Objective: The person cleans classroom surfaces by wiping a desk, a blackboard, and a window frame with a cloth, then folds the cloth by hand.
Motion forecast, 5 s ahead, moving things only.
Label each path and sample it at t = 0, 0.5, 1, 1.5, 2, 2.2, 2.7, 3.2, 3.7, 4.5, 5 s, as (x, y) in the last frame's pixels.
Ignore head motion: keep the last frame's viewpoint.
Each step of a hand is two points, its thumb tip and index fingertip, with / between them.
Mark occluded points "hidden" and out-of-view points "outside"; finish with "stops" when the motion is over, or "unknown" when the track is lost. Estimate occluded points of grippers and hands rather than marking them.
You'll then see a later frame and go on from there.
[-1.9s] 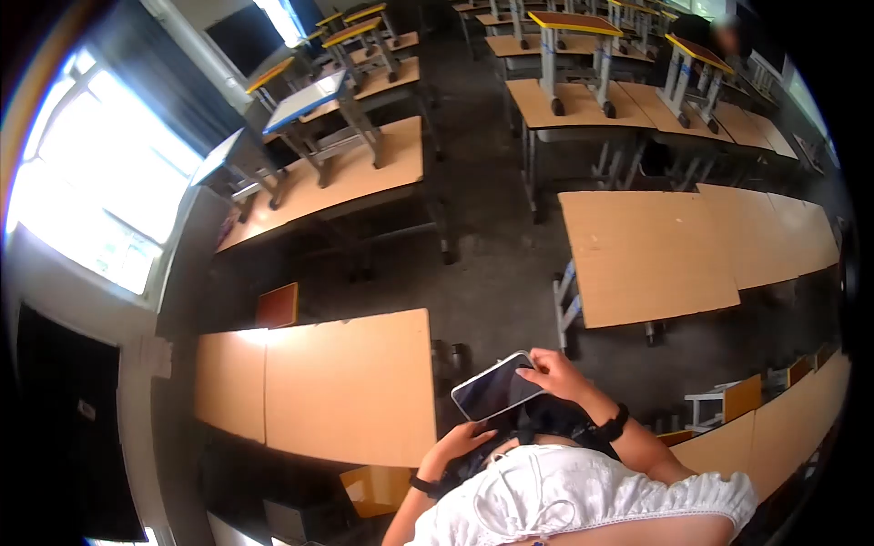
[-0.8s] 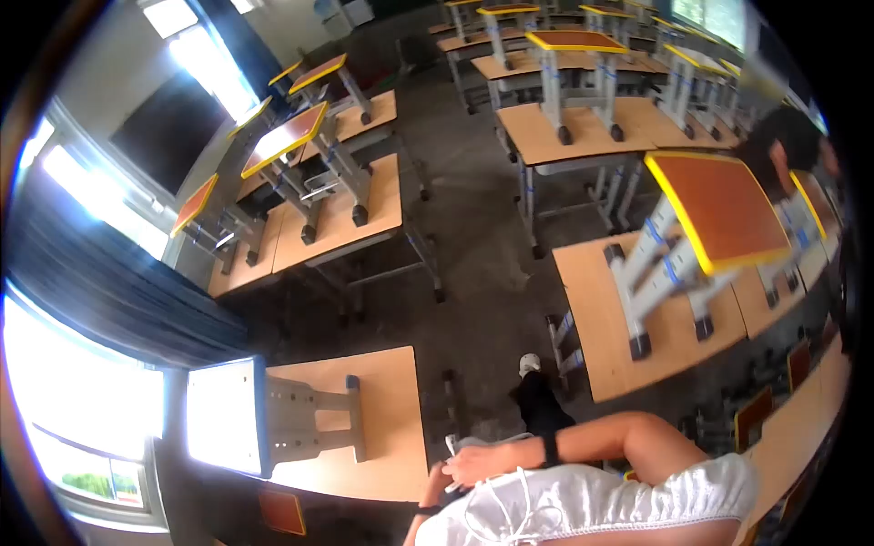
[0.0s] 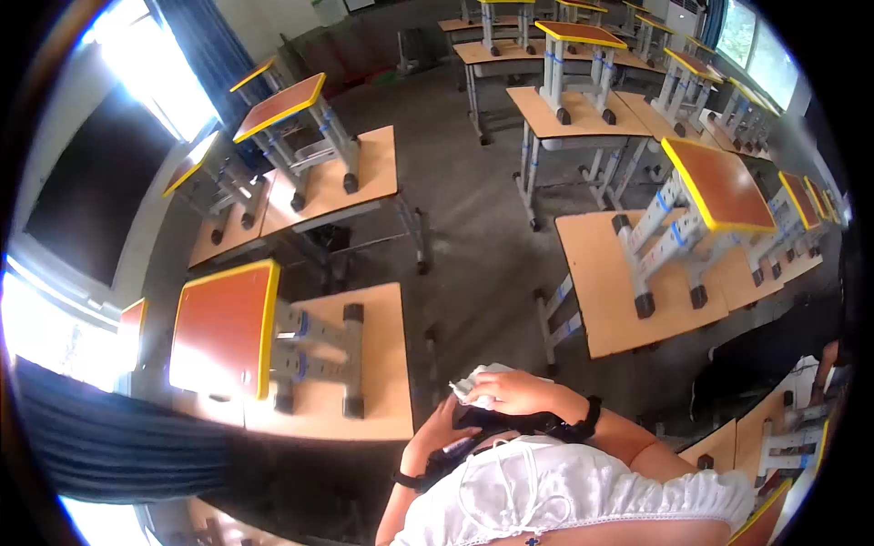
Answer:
light gray cleaning cloth: (482, 385) (457, 218) (393, 174) (392, 140) (381, 73) (363, 68) (317, 66) (272, 64) (253, 78) (269, 69) (266, 73)
left hand: (476, 430)/(459, 392) (452, 235)/(447, 224) (402, 185)/(392, 182) (409, 150)/(404, 151) (380, 74)/(378, 76) (361, 67)/(361, 69) (311, 69)/(308, 68) (283, 61)/(276, 60) (258, 76)/(254, 79) (274, 62)/(271, 70) (269, 72)/(264, 74)
right hand: (490, 406)/(468, 398) (469, 209)/(450, 204) (404, 167)/(402, 171) (403, 125)/(398, 129) (385, 70)/(382, 73) (368, 67)/(366, 71) (319, 65)/(317, 69) (284, 62)/(274, 62) (261, 74)/(253, 79) (281, 63)/(272, 66) (272, 70)/(267, 71)

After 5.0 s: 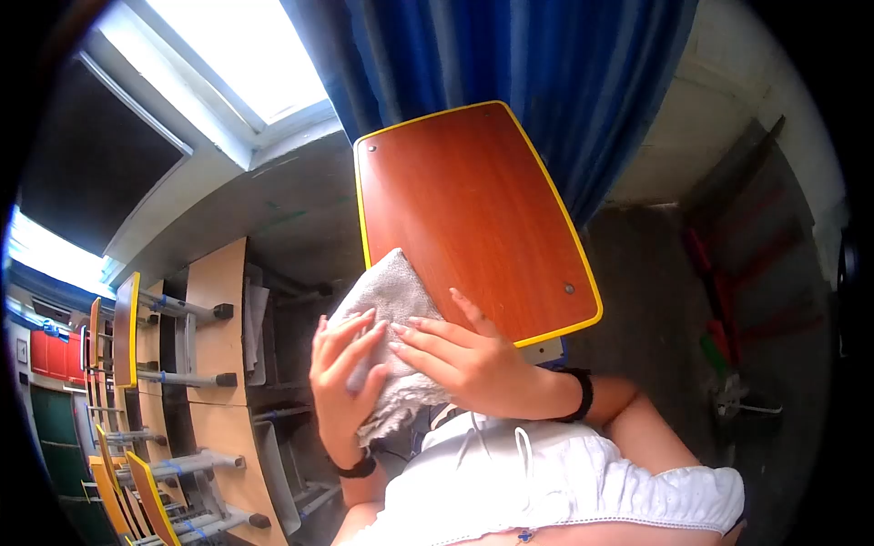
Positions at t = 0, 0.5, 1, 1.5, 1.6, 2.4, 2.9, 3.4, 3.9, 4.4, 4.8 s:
light gray cleaning cloth: (388, 341) (525, 321) (405, 370) (300, 457) (268, 460) (162, 403) (118, 355) (124, 376) (124, 354) (128, 303) (128, 368)
left hand: (390, 363)/(379, 328) (546, 370)/(544, 307) (413, 401)/(407, 368) (286, 455)/(294, 442) (254, 470)/(267, 456) (170, 417)/(158, 402) (126, 364)/(115, 359) (143, 393)/(126, 384) (140, 361)/(126, 360) (139, 313)/(129, 309) (140, 379)/(134, 376)
right hand: (429, 363)/(404, 347) (598, 351)/(564, 325) (463, 380)/(420, 366) (305, 441)/(294, 435) (278, 452)/(269, 446) (159, 388)/(148, 390) (122, 341)/(113, 340) (139, 370)/(123, 369) (137, 343)/(126, 344) (139, 298)/(132, 294) (140, 358)/(130, 359)

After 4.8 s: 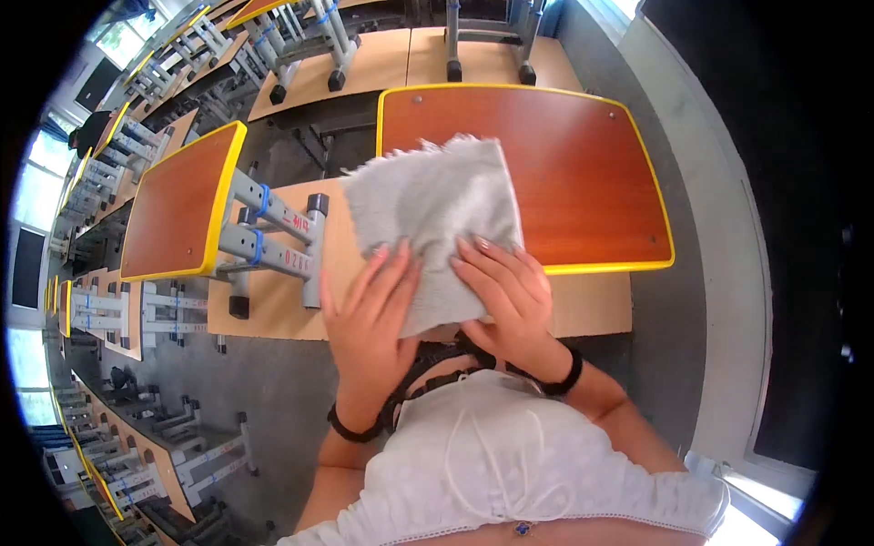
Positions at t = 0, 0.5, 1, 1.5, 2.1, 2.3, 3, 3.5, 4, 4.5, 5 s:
light gray cleaning cloth: (437, 229) (466, 235) (612, 227) (615, 235) (533, 355) (538, 354) (445, 206) (454, 127) (498, 123) (510, 144) (512, 236)
left hand: (410, 311)/(415, 269) (446, 321)/(459, 267) (573, 283)/(606, 248) (576, 288)/(607, 257) (475, 351)/(489, 328) (494, 418)/(477, 422) (395, 269)/(406, 225) (397, 177)/(417, 147) (433, 173)/(462, 131) (437, 205)/(467, 168) (438, 324)/(473, 277)
right hand: (469, 309)/(465, 261) (507, 309)/(506, 270) (631, 292)/(639, 265) (638, 315)/(639, 276) (603, 355)/(602, 323) (576, 383)/(636, 375) (478, 297)/(466, 230) (473, 201)/(471, 146) (528, 190)/(520, 147) (548, 217)/(542, 181) (569, 312)/(557, 279)

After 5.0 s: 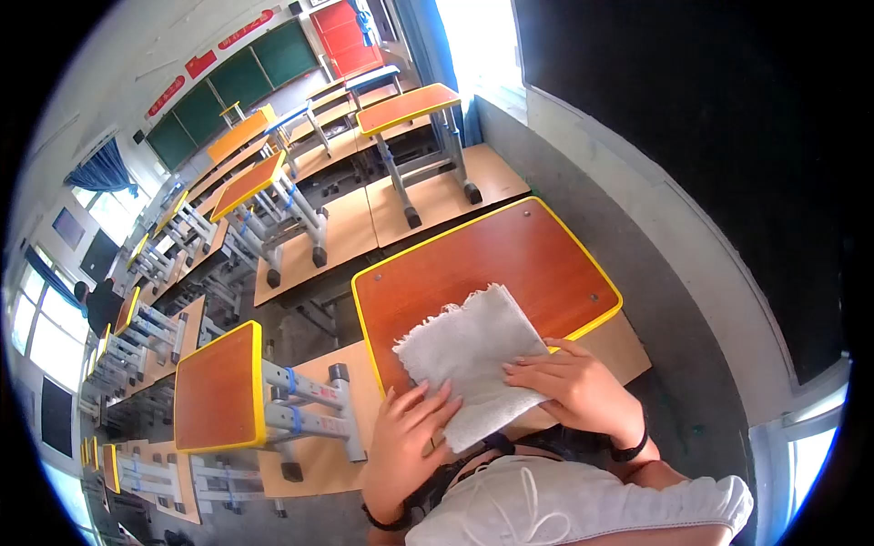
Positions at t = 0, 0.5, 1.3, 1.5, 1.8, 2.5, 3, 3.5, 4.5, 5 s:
light gray cleaning cloth: (474, 362) (551, 304) (577, 261) (581, 267) (591, 279) (768, 333) (825, 344) (823, 333) (778, 367) (800, 378)
left hand: (446, 442)/(457, 400) (537, 385)/(544, 337) (572, 330)/(580, 278) (568, 333)/(584, 286) (579, 349)/(587, 303) (742, 334)/(745, 319) (807, 344)/(819, 323) (811, 322)/(829, 317) (759, 359)/(781, 352) (782, 362)/(796, 364)
right hand: (538, 397)/(514, 379) (607, 338)/(588, 317) (617, 291)/(607, 275) (621, 305)/(613, 283) (619, 324)/(619, 300) (781, 344)/(801, 331) unknown

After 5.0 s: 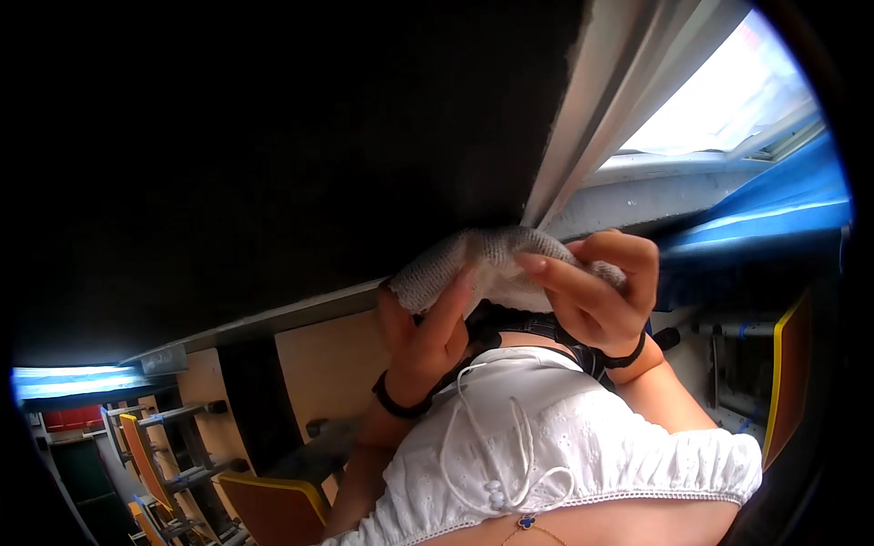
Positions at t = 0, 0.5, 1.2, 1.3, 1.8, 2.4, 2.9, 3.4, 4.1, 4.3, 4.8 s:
light gray cleaning cloth: (498, 269) (489, 245) (438, 266) (412, 271) (284, 304) (447, 263) (273, 303) (388, 270) (288, 276) (261, 304) (324, 263)
left hand: (442, 288)/(463, 265) (430, 265)/(460, 230) (419, 289)/(420, 250) (403, 288)/(401, 254) (311, 313)/(282, 292) (420, 278)/(418, 241) (324, 321)/(297, 296) (412, 284)/(374, 249) (333, 302)/(292, 290) (303, 318)/(270, 317) (404, 270)/(361, 254)
right hand: (535, 278)/(526, 257) (540, 233)/(511, 214) (486, 263)/(458, 246) (470, 270)/(436, 253) (334, 305)/(289, 292) (506, 245)/(464, 238) (319, 300)/(271, 309) (441, 299)/(441, 314) (338, 328)/(322, 320) (288, 361)/(266, 350) (367, 371)/(354, 351)

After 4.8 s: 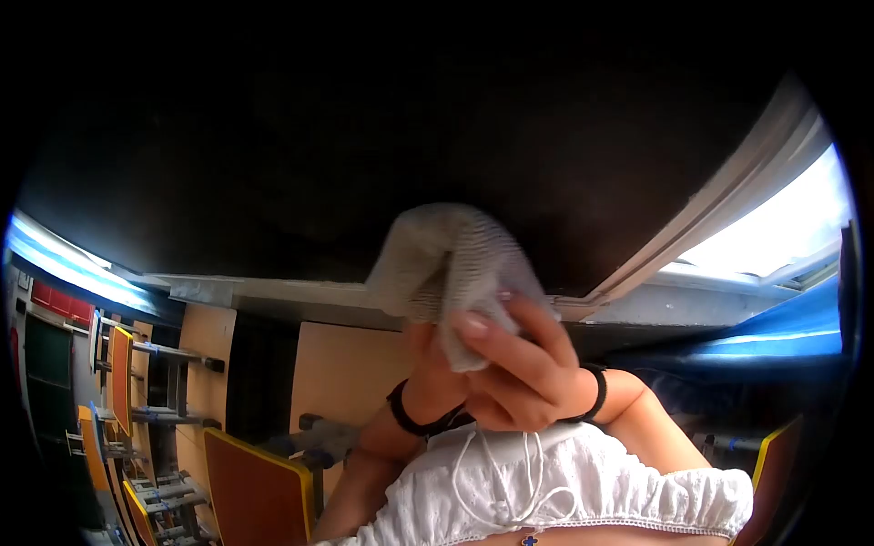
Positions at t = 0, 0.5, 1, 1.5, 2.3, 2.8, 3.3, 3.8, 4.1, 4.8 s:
light gray cleaning cloth: (452, 273) (551, 276) (541, 299) (541, 230) (457, 309) (338, 226) (366, 222) (330, 245) (414, 157) (323, 246)
left hand: (500, 304)/(478, 278) (569, 314)/(566, 277) (543, 322)/(555, 281) (538, 288)/(530, 219) (472, 331)/(456, 308) (328, 265)/(310, 203) (362, 262)/(348, 193) (341, 272)/(314, 219) (313, 193)/(313, 65) (355, 282)/(338, 247)
right hand: (470, 371)/(469, 350) (554, 358)/(555, 331) (571, 378)/(564, 361) (552, 338)/(569, 284) (463, 372)/(457, 351) (445, 297)/(425, 246) (468, 312)/(439, 281) (438, 305)/(378, 279) (506, 249)/(452, 173) (413, 328)/(348, 310)

